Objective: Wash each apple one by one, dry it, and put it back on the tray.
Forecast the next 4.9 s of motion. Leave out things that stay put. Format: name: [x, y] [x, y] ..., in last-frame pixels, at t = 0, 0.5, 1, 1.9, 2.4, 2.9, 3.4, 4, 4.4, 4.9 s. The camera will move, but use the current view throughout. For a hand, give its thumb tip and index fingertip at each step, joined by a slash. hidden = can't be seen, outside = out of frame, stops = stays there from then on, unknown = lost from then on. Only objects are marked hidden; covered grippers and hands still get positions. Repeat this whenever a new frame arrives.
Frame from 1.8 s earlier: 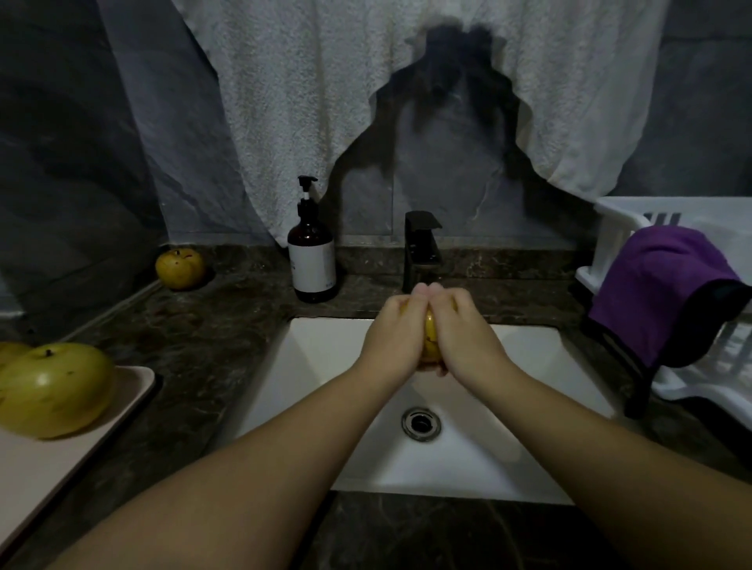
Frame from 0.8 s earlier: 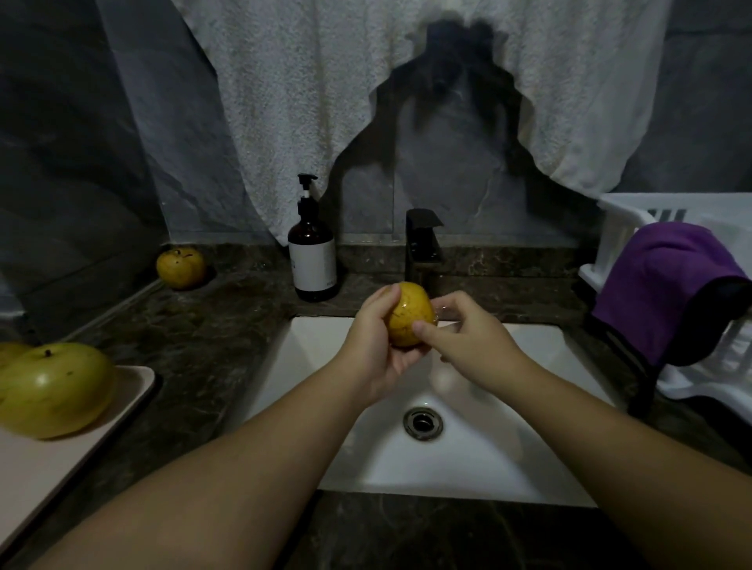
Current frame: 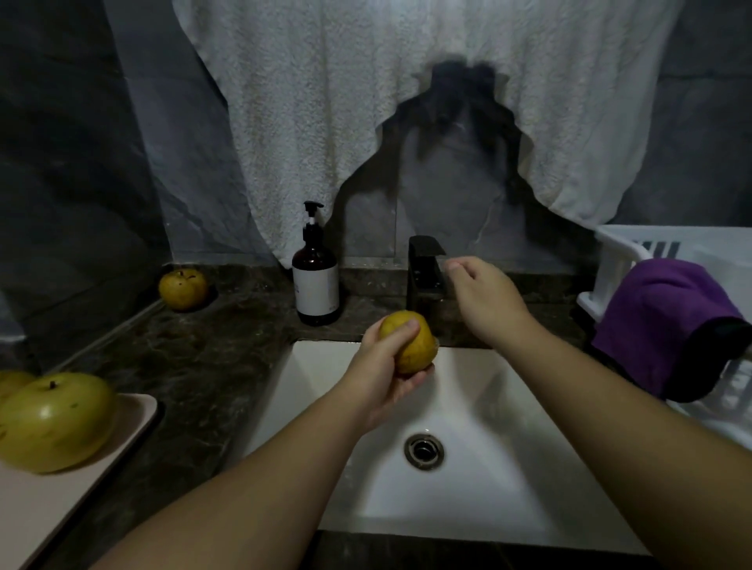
small yellow apple: [408, 342] [414, 348] [422, 350] [425, 366] [428, 352] [431, 357] [435, 359] [433, 365] stops
left hand: [418, 320]/[402, 315] [430, 329]/[405, 315] [432, 332]/[414, 318] [420, 318]/[427, 348] [417, 311]/[429, 343] [424, 313]/[428, 341] [434, 316]/[430, 342] [422, 315]/[428, 340] [424, 318]/[425, 343] [430, 318]/[434, 348]
right hand: [451, 259]/[440, 260] [441, 260]/[435, 254] [440, 263]/[436, 242] [429, 320]/[422, 333] [428, 318]/[427, 331] [433, 317]/[424, 339] [436, 320]/[426, 359] [435, 322]/[429, 337] [434, 321]/[425, 349] [431, 322]/[426, 348]

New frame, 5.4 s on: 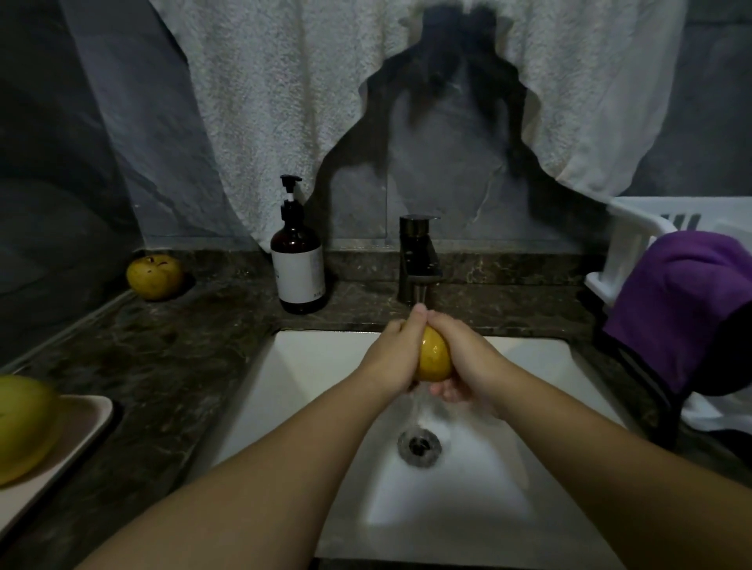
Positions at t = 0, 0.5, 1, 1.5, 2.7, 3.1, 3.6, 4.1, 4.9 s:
small yellow apple: [431, 353] [430, 352] [431, 353] [425, 357] [419, 342] stops
left hand: [422, 300]/[428, 329] [425, 298]/[421, 327] [424, 302]/[424, 330] [417, 305]/[424, 342] [410, 300]/[434, 342] [412, 306]/[428, 340] [408, 297]/[423, 327] [404, 300]/[424, 331] [418, 307]/[433, 329]
right hand: [425, 309]/[418, 336] [425, 307]/[422, 327] [428, 308]/[421, 330] [419, 310]/[416, 332] [423, 307]/[418, 318] [421, 322]/[413, 316] [402, 339]/[409, 306] [405, 344]/[416, 313] [392, 342]/[403, 301]

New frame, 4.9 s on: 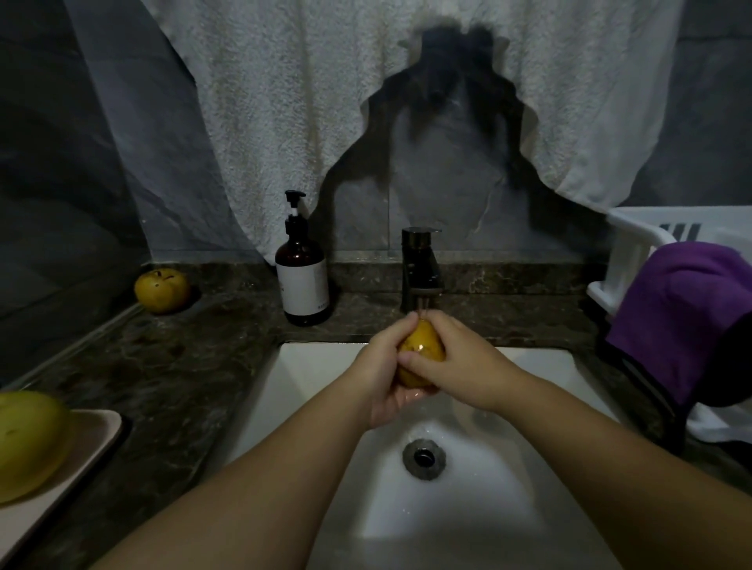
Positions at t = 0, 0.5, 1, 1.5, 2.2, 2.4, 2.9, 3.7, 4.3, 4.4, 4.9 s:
left hand: [421, 318]/[436, 340] [415, 311]/[433, 342] [413, 312]/[443, 358] [402, 312]/[435, 349] [410, 304]/[433, 346] [402, 312]/[434, 360] [412, 313]/[423, 334] [404, 315]/[420, 338] [419, 316]/[434, 352] [420, 313]/[438, 348] [391, 311]/[417, 340]
right hand: [396, 354]/[407, 312] [404, 326]/[416, 321] [407, 319]/[411, 329] [402, 315]/[406, 321] [409, 302]/[413, 328] [393, 333]/[399, 309] [433, 317]/[424, 338] [432, 310]/[426, 330] [412, 326]/[422, 322] [417, 316]/[433, 312] [424, 315]/[423, 323]

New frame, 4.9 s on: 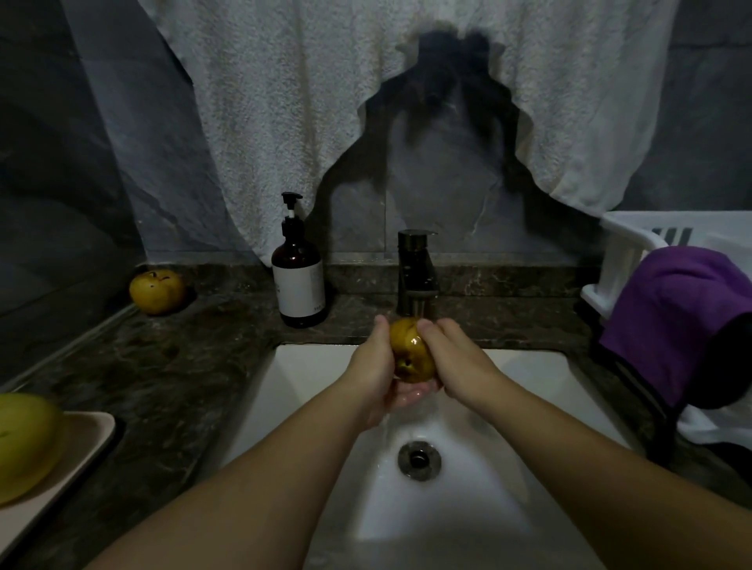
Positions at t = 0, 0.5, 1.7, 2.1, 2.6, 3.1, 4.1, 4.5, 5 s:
small yellow apple: [412, 350] [414, 349] [416, 341] [418, 351] [415, 354] [413, 349] [359, 332] [386, 338] [446, 345]
left hand: [387, 313]/[412, 342] [392, 317]/[414, 340] [450, 356]/[408, 307] [399, 305]/[408, 329] [408, 305]/[414, 334] [414, 311]/[418, 346] [373, 311]/[341, 311] [394, 313]/[372, 319] [414, 315]/[425, 324]
right hand: [420, 317]/[418, 325] [402, 329]/[415, 313] [421, 314]/[422, 320] [412, 316]/[413, 317] [416, 306]/[412, 321] [410, 326]/[407, 314] [393, 298]/[384, 326] [420, 335]/[412, 339] [447, 313]/[430, 346]

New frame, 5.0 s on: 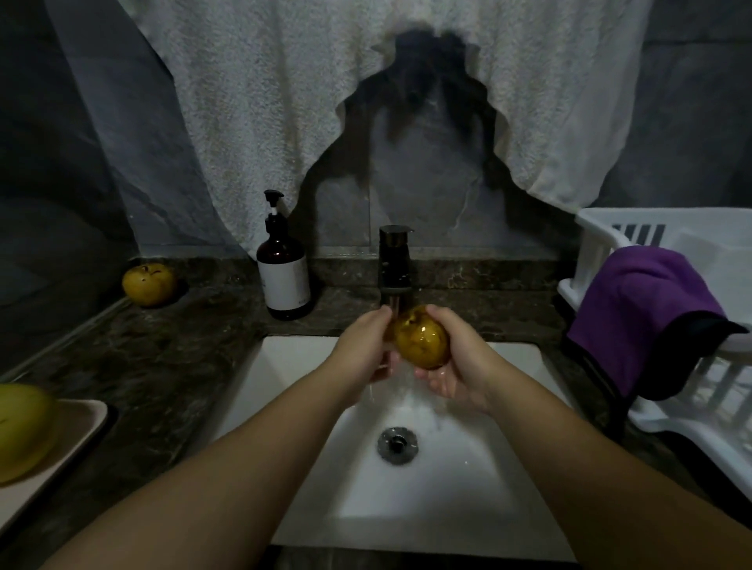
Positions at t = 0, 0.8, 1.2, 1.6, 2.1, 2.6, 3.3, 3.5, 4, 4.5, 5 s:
small yellow apple: [422, 337] [459, 319] [419, 327] [402, 341] [402, 348] [409, 392] [430, 389] [438, 357] [459, 317] [410, 337] [412, 346]
purple cloth with black trim: [646, 321] [646, 321] [646, 321] [646, 321] [646, 321] [646, 321] [646, 321] [621, 337] [566, 247] [436, 326] [436, 339]
left hand: [392, 309]/[403, 318] [420, 291]/[426, 317] [404, 303]/[424, 338] [406, 319]/[413, 342] [410, 326]/[402, 347] [434, 405]/[401, 357] [460, 398]/[422, 345] [464, 351]/[419, 318] [461, 290]/[446, 295] [392, 295]/[424, 321] [420, 310]/[437, 321]
right hand: [423, 308]/[408, 338] [475, 290]/[471, 311] [423, 297]/[419, 317] [426, 264]/[426, 250] [404, 257]/[396, 234] [475, 396]/[462, 397] [545, 333]/[534, 323] [588, 304]/[612, 271] [593, 237]/[595, 226] [432, 300]/[430, 286] [446, 300]/[443, 283]

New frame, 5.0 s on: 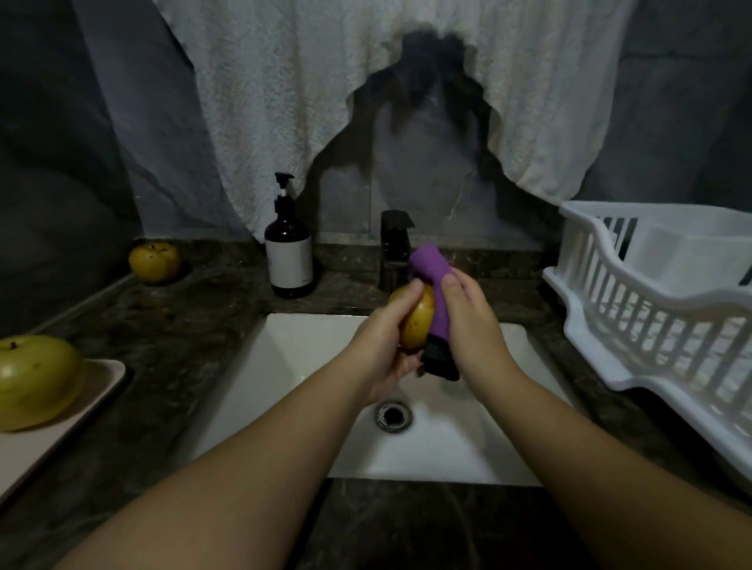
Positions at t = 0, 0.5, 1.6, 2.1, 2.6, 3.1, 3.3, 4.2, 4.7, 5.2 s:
left hand: [422, 280]/[435, 295] [405, 280]/[433, 292] [416, 272]/[434, 290] [430, 281]/[435, 292] [426, 283]/[443, 295] [413, 277]/[437, 294] [418, 284]/[447, 307] [419, 284]/[441, 297] [413, 285]/[447, 309] [430, 293]/[440, 308]
right hand: [445, 271]/[442, 258] [437, 272]/[433, 249] [442, 274]/[437, 256] [454, 271]/[444, 255] [452, 275]/[443, 260] [458, 270]/[443, 260] [441, 282]/[429, 264] [454, 274]/[440, 264] [454, 275]/[442, 265] [467, 272]/[452, 266]

